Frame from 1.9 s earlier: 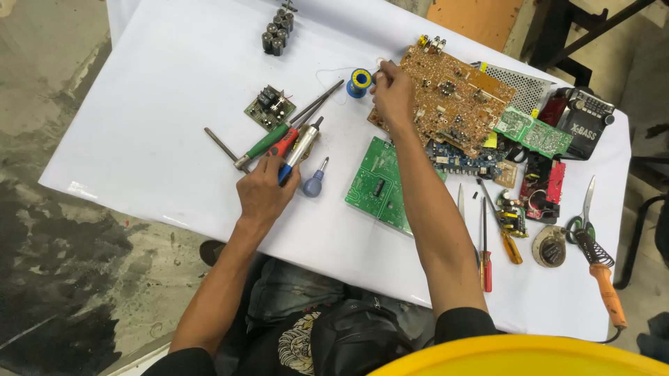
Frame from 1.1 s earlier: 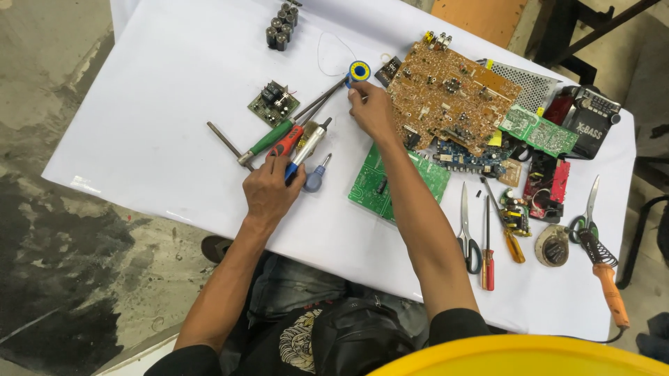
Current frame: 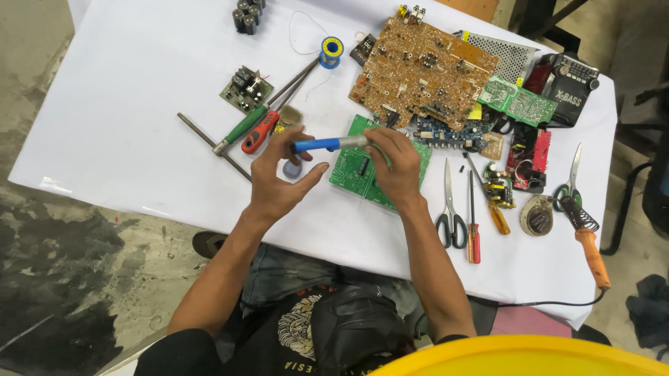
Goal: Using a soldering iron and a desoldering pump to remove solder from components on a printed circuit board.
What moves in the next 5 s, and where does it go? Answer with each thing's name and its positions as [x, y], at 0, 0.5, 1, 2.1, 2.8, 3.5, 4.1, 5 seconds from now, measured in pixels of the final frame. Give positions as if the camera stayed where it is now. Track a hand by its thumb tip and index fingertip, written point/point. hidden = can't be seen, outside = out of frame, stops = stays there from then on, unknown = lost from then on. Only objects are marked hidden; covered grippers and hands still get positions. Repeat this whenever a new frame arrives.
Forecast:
blue and silver desoldering pump: [334, 143] [281, 147] [256, 144] [360, 154] [356, 154] [362, 160] [356, 155] [356, 151]
stubby blue-grey screwdriver: [293, 169] [293, 169] [289, 179] [439, 166] [431, 165] [427, 162] stops
left hand: [326, 165]/[302, 125] [303, 149]/[294, 134] [276, 142]/[266, 129] [381, 156]/[378, 143] [380, 157]/[377, 146] [385, 167]/[382, 154] [378, 164]/[378, 150] [378, 160]/[376, 149]
right hand: [366, 144]/[365, 132] [328, 174]/[328, 160] [295, 177]/[288, 173] [427, 157]/[438, 156] [422, 162]/[433, 156] [418, 161]/[429, 155] [412, 162]/[424, 154] [419, 162]/[424, 155]

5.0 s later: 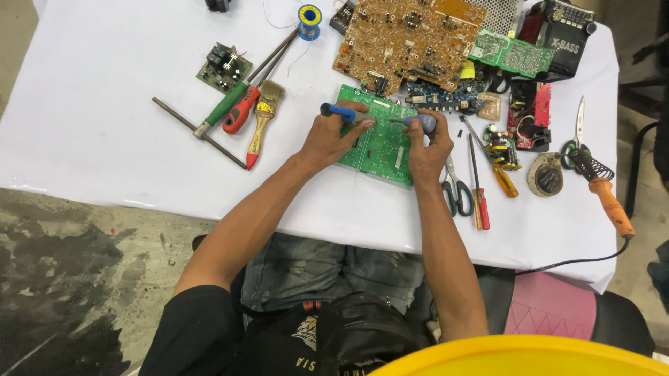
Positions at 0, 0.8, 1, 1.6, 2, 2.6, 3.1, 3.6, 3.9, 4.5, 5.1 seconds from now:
blue and silver desoldering pump: [345, 114] [344, 113] [347, 113] [357, 91] [357, 97] [359, 99] [360, 97] [361, 101] stops
left hand: [370, 121]/[366, 110] [369, 118]/[364, 108] [371, 121]/[367, 109] [384, 109]/[380, 100] [382, 108]/[377, 97] [382, 110]/[375, 101] [383, 110]/[373, 102] [386, 112]/[374, 109] stops

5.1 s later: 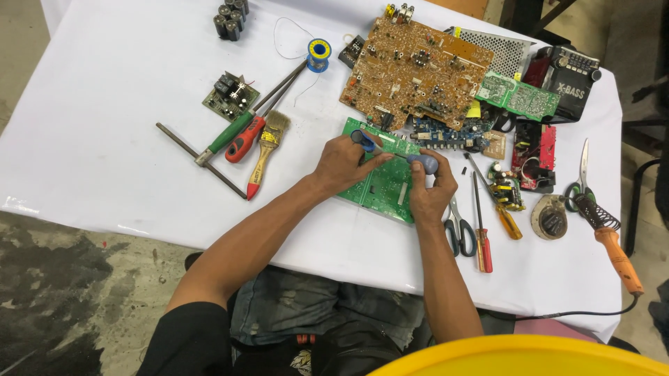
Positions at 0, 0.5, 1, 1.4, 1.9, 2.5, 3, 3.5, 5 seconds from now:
left hand: [390, 155]/[377, 150] [390, 157]/[382, 145] [391, 159]/[379, 150] [392, 163]/[378, 155] [392, 163]/[375, 155] [393, 164]/[378, 154] [391, 158]/[379, 150] [390, 157]/[372, 151] [394, 170]/[379, 159]

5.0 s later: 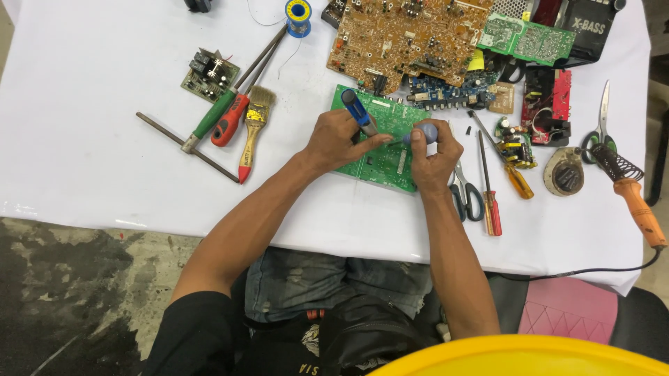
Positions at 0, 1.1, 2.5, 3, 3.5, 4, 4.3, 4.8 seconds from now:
blue and silver desoldering pump: [360, 114] [363, 112] [357, 112] [355, 110] [352, 105] [351, 100] [346, 106] [347, 98]
stubby blue-grey screwdriver: [422, 135] [414, 140] [420, 128] [421, 127] [416, 125] [412, 124] [413, 126] [409, 128]
left hand: [390, 138]/[373, 129] [390, 142]/[366, 138] [387, 134]/[370, 123] [385, 128]/[369, 120] [383, 123]/[360, 122] [376, 124]/[361, 115] [378, 124]/[368, 108] [376, 119]/[365, 101]
right hand: [417, 128]/[416, 127] [405, 136]/[404, 137] [417, 124]/[420, 116] [419, 124]/[421, 114] [411, 126]/[418, 111] [404, 127]/[414, 110] [407, 128]/[415, 111] [403, 131]/[407, 116]

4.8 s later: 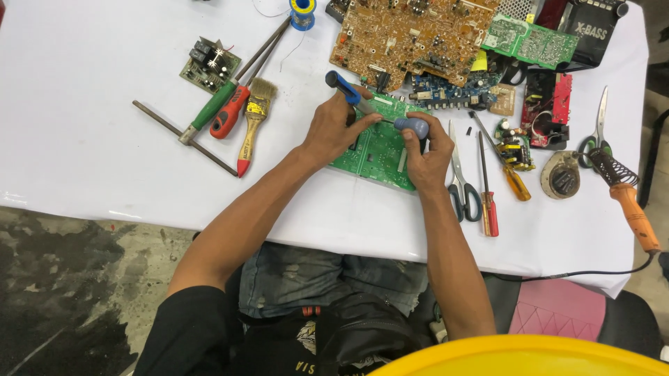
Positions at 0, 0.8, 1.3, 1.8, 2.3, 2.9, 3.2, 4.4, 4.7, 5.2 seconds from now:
blue and silver desoldering pump: [350, 93] [361, 95] [361, 98] [363, 103] [360, 106] [361, 107] [363, 99] [367, 100] [368, 103] [370, 109]
left hand: [379, 116]/[369, 98] [378, 114]/[375, 101] [379, 115]/[377, 101] [379, 119]/[380, 107] [378, 118]/[378, 113] [379, 118]/[373, 116] [385, 125]/[377, 116] [389, 131]/[371, 126] [390, 134]/[371, 127] [391, 140]/[374, 133]
right hand: [406, 129]/[410, 114] [407, 126]/[417, 110] [397, 127]/[411, 108] [407, 127]/[416, 111] [416, 123]/[429, 108] [407, 125]/[420, 111] [415, 125]/[422, 114] [414, 129]/[418, 119] [416, 130]/[418, 120] [417, 133]/[420, 125]

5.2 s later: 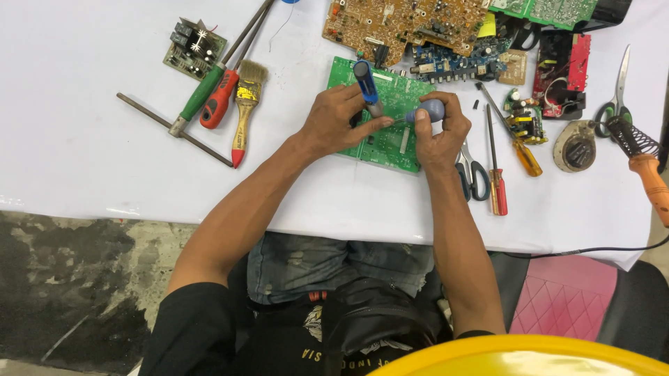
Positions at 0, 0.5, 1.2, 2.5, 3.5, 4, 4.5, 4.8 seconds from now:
blue and silver desoldering pump: [368, 89] [371, 91] [373, 96] [349, 89] [341, 81] [335, 80] [337, 76] [344, 79]
stubby blue-grey screwdriver: [426, 112] [420, 116] [433, 105] [435, 93] [410, 95] [408, 95] [415, 96] [403, 107]
left hand: [392, 122]/[374, 115] [395, 130]/[375, 123] [395, 135]/[379, 126] [381, 100]/[371, 95] [374, 88]/[362, 88] [370, 86]/[360, 80] [373, 89]/[362, 84] [375, 91]/[362, 84]
right hand: [421, 112]/[423, 103] [411, 118]/[410, 108] [428, 102]/[432, 94] [429, 93]/[438, 84] [403, 100]/[414, 84] [401, 101]/[412, 84] [407, 100]/[418, 84] [394, 111]/[403, 93]

